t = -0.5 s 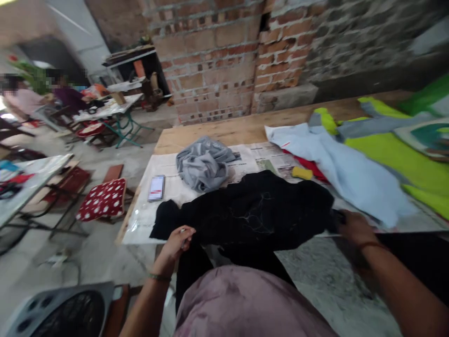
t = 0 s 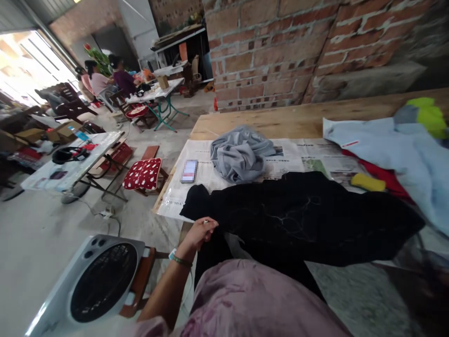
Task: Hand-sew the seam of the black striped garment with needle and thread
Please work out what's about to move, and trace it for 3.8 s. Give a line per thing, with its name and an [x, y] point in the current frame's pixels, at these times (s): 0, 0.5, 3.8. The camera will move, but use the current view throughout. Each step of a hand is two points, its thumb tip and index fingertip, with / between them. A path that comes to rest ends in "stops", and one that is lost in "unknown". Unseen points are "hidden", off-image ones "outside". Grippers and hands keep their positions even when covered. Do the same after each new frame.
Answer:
dark-handled scissors: [368, 259] [305, 270] [425, 259]
small pale gray thread spool: [206, 223] [213, 223] [256, 246]
left hand: [218, 223]/[215, 225] [227, 221]/[224, 224] [252, 236]/[265, 232]

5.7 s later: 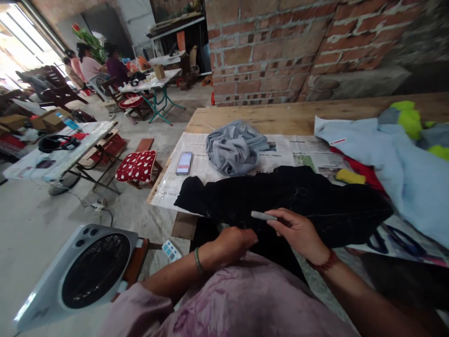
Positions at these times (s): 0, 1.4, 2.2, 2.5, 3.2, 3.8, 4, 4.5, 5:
small pale gray thread spool: [263, 216] [271, 215] [271, 220] [269, 228] [270, 219] [269, 238] [271, 224] [325, 150] [323, 166]
left hand: [253, 240]/[255, 244] [263, 230]/[262, 233] [263, 229]/[263, 233] [264, 229]/[261, 233] [266, 234]/[265, 238] [265, 232]/[267, 240] [272, 229]/[274, 235] [258, 216]/[258, 224] [251, 216]/[250, 224]
right hand: [268, 222]/[263, 217] [272, 223]/[269, 220] [274, 222]/[271, 220] [273, 225]/[270, 224] [275, 220]/[274, 220] [272, 230]/[271, 229] [277, 219]/[275, 219] [317, 155]/[327, 154] [324, 161]/[326, 164]

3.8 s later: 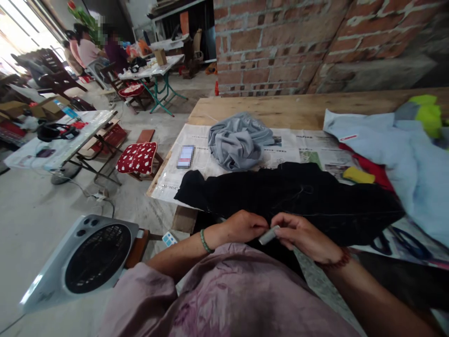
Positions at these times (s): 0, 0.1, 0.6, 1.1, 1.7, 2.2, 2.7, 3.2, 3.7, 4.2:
small pale gray thread spool: [269, 235] [271, 222] [332, 145] [327, 162] [334, 164] stops
left hand: [266, 230]/[267, 238] [273, 227]/[275, 234] [259, 214]/[258, 222] [251, 213]/[250, 221] [276, 206]/[277, 210] [272, 212]/[272, 217] [261, 212]/[262, 217] [258, 217]/[258, 221] [261, 211]/[262, 215] [324, 207]/[327, 210]
right hand: [273, 229]/[271, 227] [279, 218]/[276, 218] [324, 151]/[335, 150] [329, 157]/[332, 160] [377, 179]/[373, 181] [391, 197]/[382, 196] [315, 184]/[312, 185] [313, 185]/[310, 187] [331, 189]/[327, 195] [332, 203]/[329, 212]

